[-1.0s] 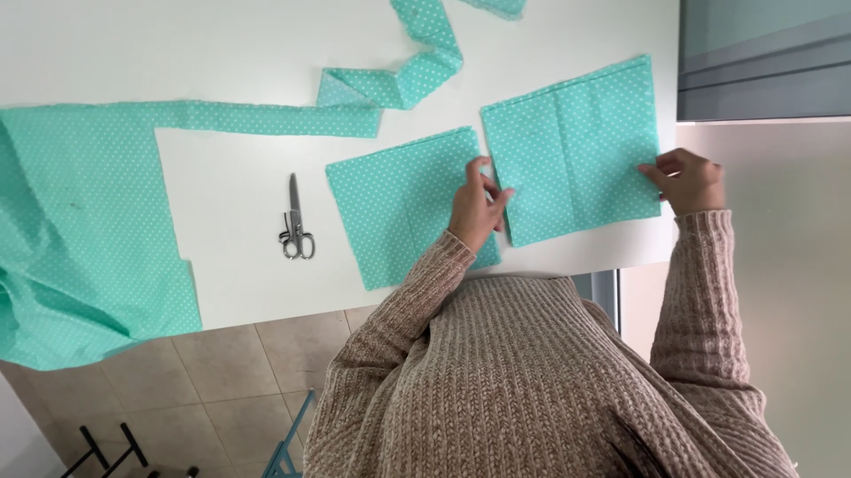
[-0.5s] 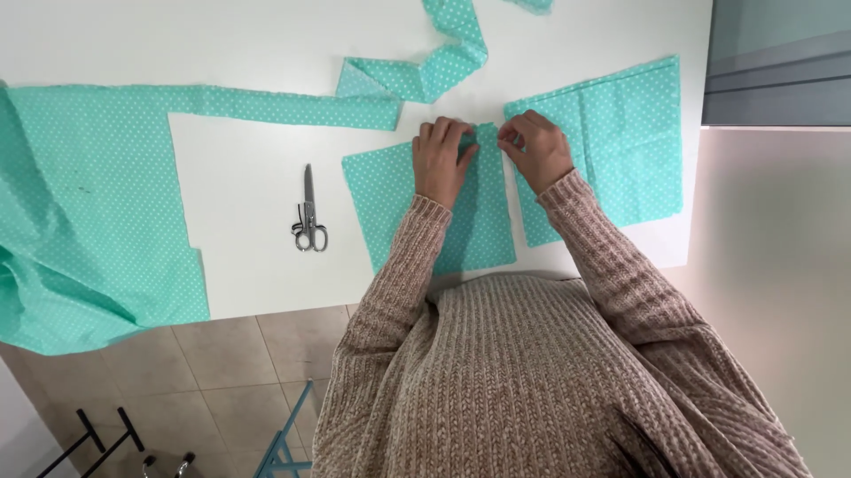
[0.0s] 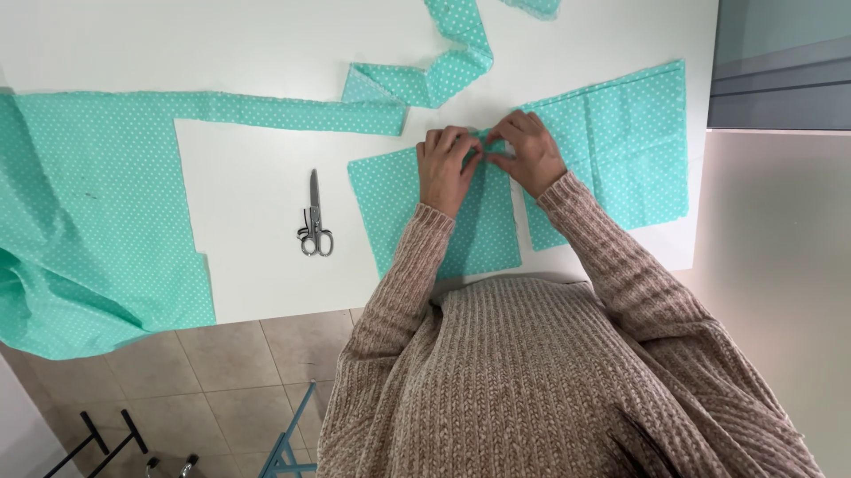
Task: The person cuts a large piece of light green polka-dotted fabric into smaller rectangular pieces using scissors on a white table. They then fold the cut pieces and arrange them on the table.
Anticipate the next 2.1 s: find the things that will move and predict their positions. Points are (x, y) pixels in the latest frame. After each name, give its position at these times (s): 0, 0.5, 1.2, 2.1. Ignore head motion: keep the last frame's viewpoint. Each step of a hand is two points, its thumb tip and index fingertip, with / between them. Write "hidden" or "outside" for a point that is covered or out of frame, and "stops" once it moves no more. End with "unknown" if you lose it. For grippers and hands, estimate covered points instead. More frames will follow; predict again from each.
light green polka-dotted fabric rectangle: (433, 208) (490, 216) (589, 163) (581, 154)
left hand: (483, 154)/(478, 151) (427, 198)/(421, 183) (523, 145)/(503, 123) (513, 162)/(493, 135)
right hand: (486, 158)/(489, 140) (544, 189)/(552, 178) (648, 119)/(656, 124) (640, 141)/(661, 125)

